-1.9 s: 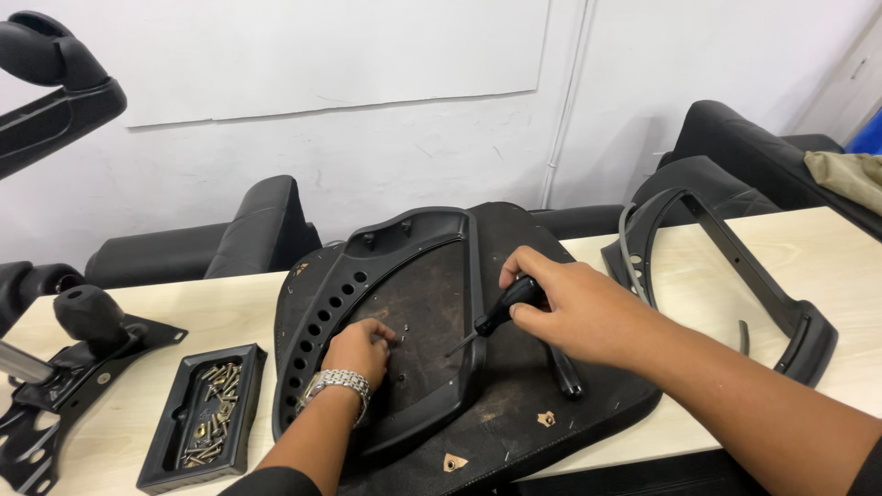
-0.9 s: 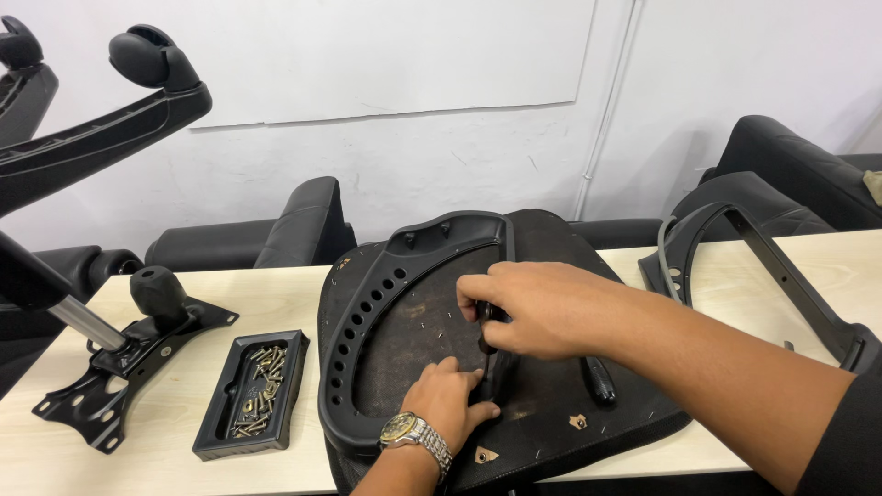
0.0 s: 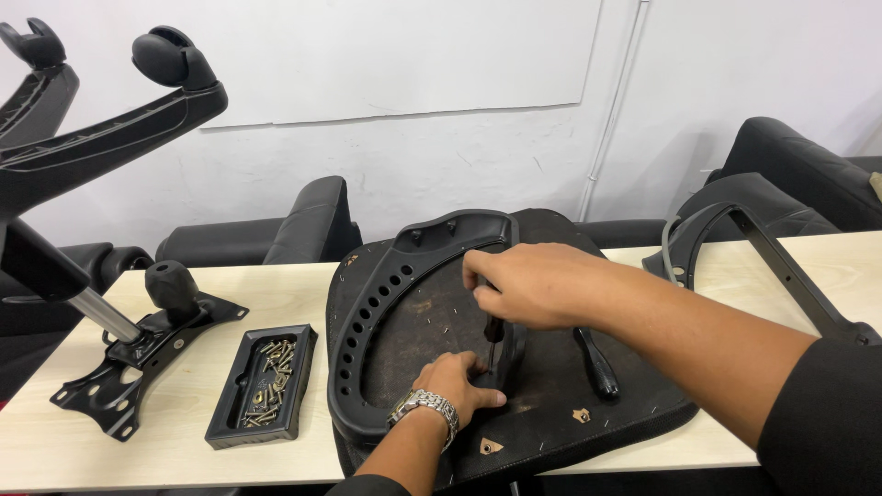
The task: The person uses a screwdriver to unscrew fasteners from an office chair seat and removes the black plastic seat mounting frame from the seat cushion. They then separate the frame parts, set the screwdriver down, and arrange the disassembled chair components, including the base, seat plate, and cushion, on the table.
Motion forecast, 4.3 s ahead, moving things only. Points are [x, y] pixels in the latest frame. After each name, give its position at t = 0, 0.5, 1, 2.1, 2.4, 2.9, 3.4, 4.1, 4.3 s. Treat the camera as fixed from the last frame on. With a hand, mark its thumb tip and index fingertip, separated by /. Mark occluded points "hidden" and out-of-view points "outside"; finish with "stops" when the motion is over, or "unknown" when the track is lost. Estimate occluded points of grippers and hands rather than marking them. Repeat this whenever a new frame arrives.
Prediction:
black-handled screwdriver: [495, 325] [494, 319] [493, 324] [498, 318] [504, 311] [510, 301] [539, 311] [547, 361] [559, 356]
black plastic armrest frame with holes: [368, 309] [367, 307] [365, 306] [365, 306] [368, 306] [370, 301] [370, 301] [378, 308] [380, 338]
left hand: [504, 403]/[482, 372] [503, 401]/[481, 370] [503, 402]/[480, 371] [504, 402]/[480, 373] [505, 387]/[481, 372] [476, 370]/[470, 374] [429, 332]/[433, 327] [383, 349]/[347, 327] [398, 360]/[347, 313]
right hand: [489, 304]/[484, 285] [481, 295]/[486, 280] [479, 299]/[489, 278] [496, 302]/[498, 279] [506, 291]/[509, 275] [519, 266]/[526, 264] [564, 326]/[573, 318] [524, 378]/[541, 392] [522, 373]/[536, 385]

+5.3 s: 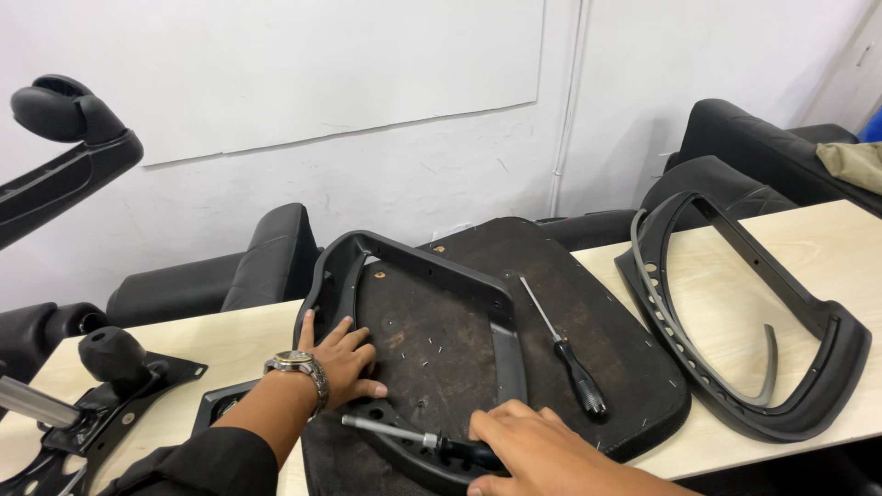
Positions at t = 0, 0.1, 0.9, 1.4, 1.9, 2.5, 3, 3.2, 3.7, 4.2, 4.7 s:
black-handled screwdriver: [438, 444] [447, 451] [513, 407] [530, 333] [598, 302] [649, 335] [683, 343] [640, 293] [465, 322] [430, 381] [407, 395]
black plastic armrest frame with holes: [379, 416] [392, 424] [471, 433] [501, 408] [503, 407] [499, 412] [500, 410] [509, 407] [513, 406] [506, 413] [507, 415]
screwdriver with glossy black handle: [566, 353] [566, 353] [566, 353] [566, 353] [629, 362] [637, 320] [709, 390] [672, 484] stops
left hand: [389, 388]/[367, 367] [395, 389]/[371, 361] [443, 441]/[414, 421] [445, 462]/[415, 404] [422, 426]/[418, 417] [414, 431]/[418, 421] [416, 430]/[420, 421] [426, 427]/[428, 418] [412, 419]/[427, 422] stops
right hand: outside/[475, 451] [491, 492]/[490, 446] [553, 434]/[543, 398] [558, 368]/[556, 333] [610, 325]/[630, 304] [671, 375]/[678, 344] [695, 367]/[705, 346] [648, 313]/[654, 294] [449, 284]/[464, 264] [399, 361]/[416, 332] [391, 403]/[384, 374]

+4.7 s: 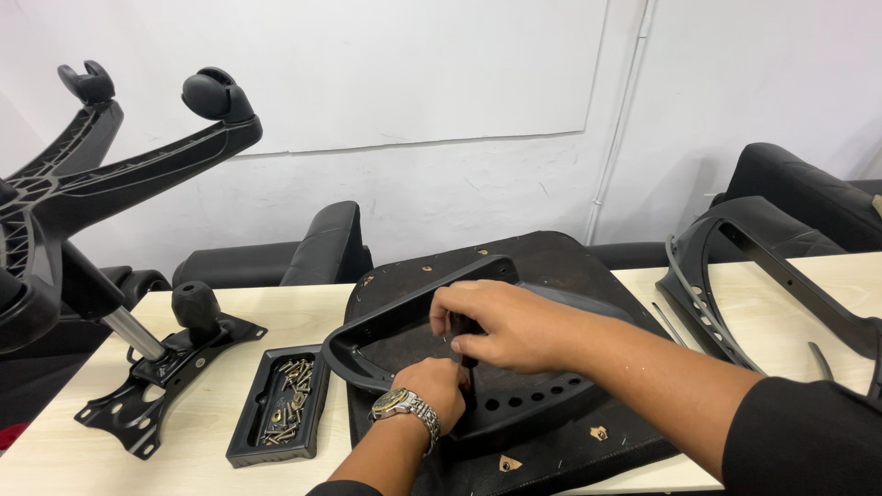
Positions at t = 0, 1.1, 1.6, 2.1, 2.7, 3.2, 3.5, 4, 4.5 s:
left hand: [452, 392]/[465, 394] [495, 457]/[455, 398] [495, 457]/[456, 399] [494, 451]/[456, 403] [485, 446]/[462, 394] [484, 444]/[461, 394] [484, 446]/[463, 396] [484, 441]/[459, 395] [463, 413]/[465, 395]
right hand: [452, 350]/[446, 328] [433, 336]/[409, 310] [443, 338]/[435, 318] [429, 337]/[439, 315] [439, 340]/[441, 314] [441, 339]/[448, 313] [445, 336]/[451, 310] [435, 338]/[444, 310] [437, 341]/[443, 316]

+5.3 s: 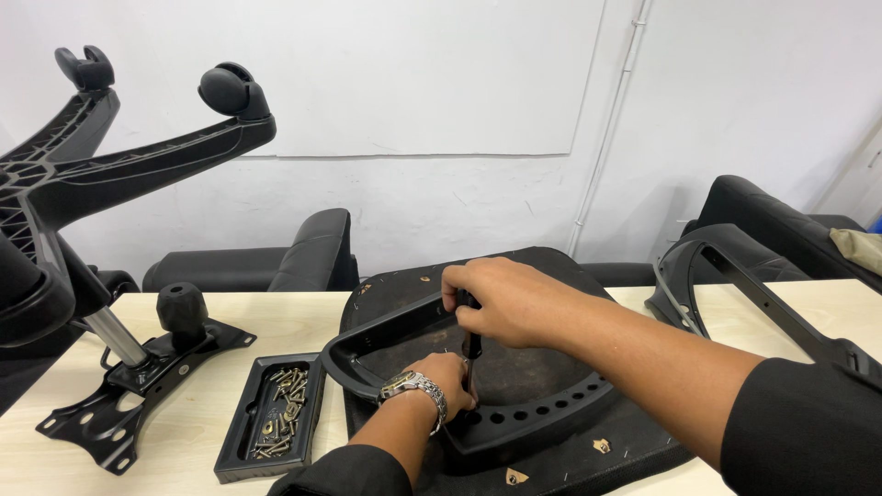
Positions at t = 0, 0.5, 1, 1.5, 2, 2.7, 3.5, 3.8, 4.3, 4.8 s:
black-handled screwdriver: [471, 343] [561, 314] [580, 350] [588, 370] [535, 365] [470, 368] [437, 380] [432, 370] [419, 371] [416, 374]
black plastic armrest frame with holes: [543, 411] [553, 398] [548, 400] [539, 400] [579, 396] [577, 403] [577, 403] [566, 406] [555, 405] [547, 406]
left hand: [470, 405]/[467, 403] [468, 357]/[460, 357] [422, 363]/[428, 369] [422, 440]/[391, 389] [496, 441]/[460, 393] [467, 449]/[437, 410] [437, 454]/[436, 404] [435, 452]/[436, 407] [431, 452]/[434, 410] [425, 438]/[431, 411]
right hand: [467, 316]/[461, 310] [560, 285]/[564, 282] [596, 354]/[617, 334] [606, 385]/[636, 390] [543, 369]/[556, 340] [471, 372]/[481, 341] [414, 369]/[393, 346] [407, 350]/[414, 332] [408, 347]/[393, 324] [406, 354]/[396, 320]

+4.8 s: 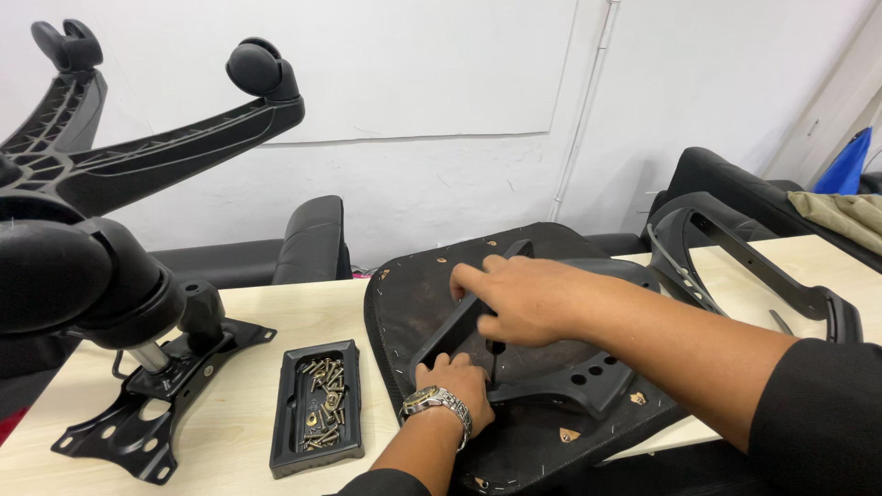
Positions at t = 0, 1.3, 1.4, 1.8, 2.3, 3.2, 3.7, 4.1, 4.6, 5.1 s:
black-handled screwdriver: [495, 344] [492, 338] [489, 344] [492, 340] [491, 339] [497, 327] [532, 309] [580, 315] [598, 316] [606, 314]
left hand: [485, 410]/[483, 386] [480, 408]/[481, 389] [480, 406]/[482, 390] [491, 421]/[479, 395] [497, 422]/[482, 393] [490, 388]/[489, 366] [480, 381]/[482, 383] [480, 385]/[474, 381] [482, 338]/[477, 339] [478, 331]/[480, 324]
right hand: [486, 325]/[463, 295] [473, 311]/[488, 296] [483, 321]/[483, 295] [484, 315]/[489, 296] [480, 314]/[478, 283] [493, 305]/[493, 285] [536, 283]/[537, 267] [584, 291]/[584, 277] [600, 303]/[596, 292] [613, 305]/[609, 298]

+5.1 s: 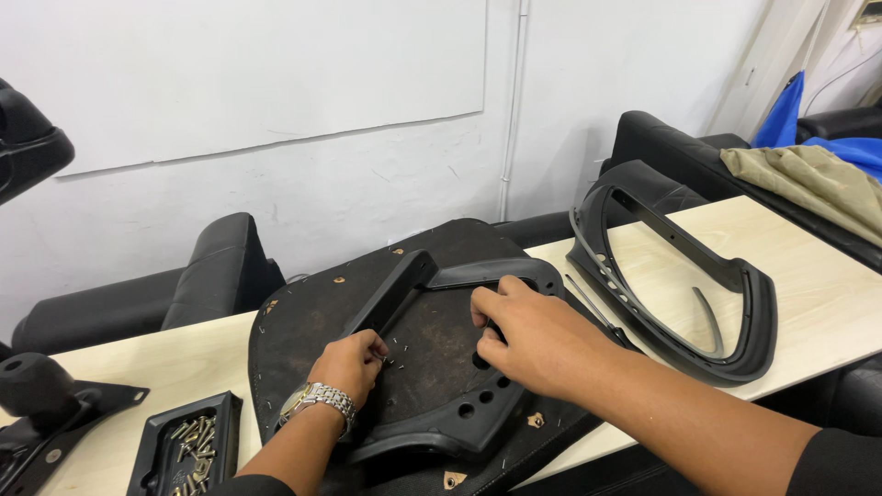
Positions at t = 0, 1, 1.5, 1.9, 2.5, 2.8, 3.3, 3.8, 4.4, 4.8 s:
black-handled screwdriver: [485, 351] [295, 407] [254, 422] [248, 419] [238, 443] [255, 428] [246, 438] [238, 445] [261, 431] [258, 433]
black plastic armrest frame with holes: [502, 383] [541, 354] [536, 360] [531, 358] [539, 338] [540, 338] [540, 325] [542, 333] [543, 330] [531, 331]
left hand: [379, 364]/[383, 355] [311, 414]/[317, 428] [326, 427]/[336, 437] [321, 422]/[338, 436] [321, 389]/[343, 422] [322, 391]/[345, 423] [322, 390]/[346, 425] [324, 396]/[342, 426] [325, 395]/[341, 429] [317, 393]/[342, 426]
right hand: [489, 341]/[492, 330] [283, 396]/[303, 365] [235, 422]/[260, 385] [233, 411]/[257, 381] [201, 417]/[194, 373] [218, 403]/[232, 368] [224, 419]/[212, 377] [207, 427]/[202, 383] [234, 401]/[244, 361] [228, 395]/[247, 362]

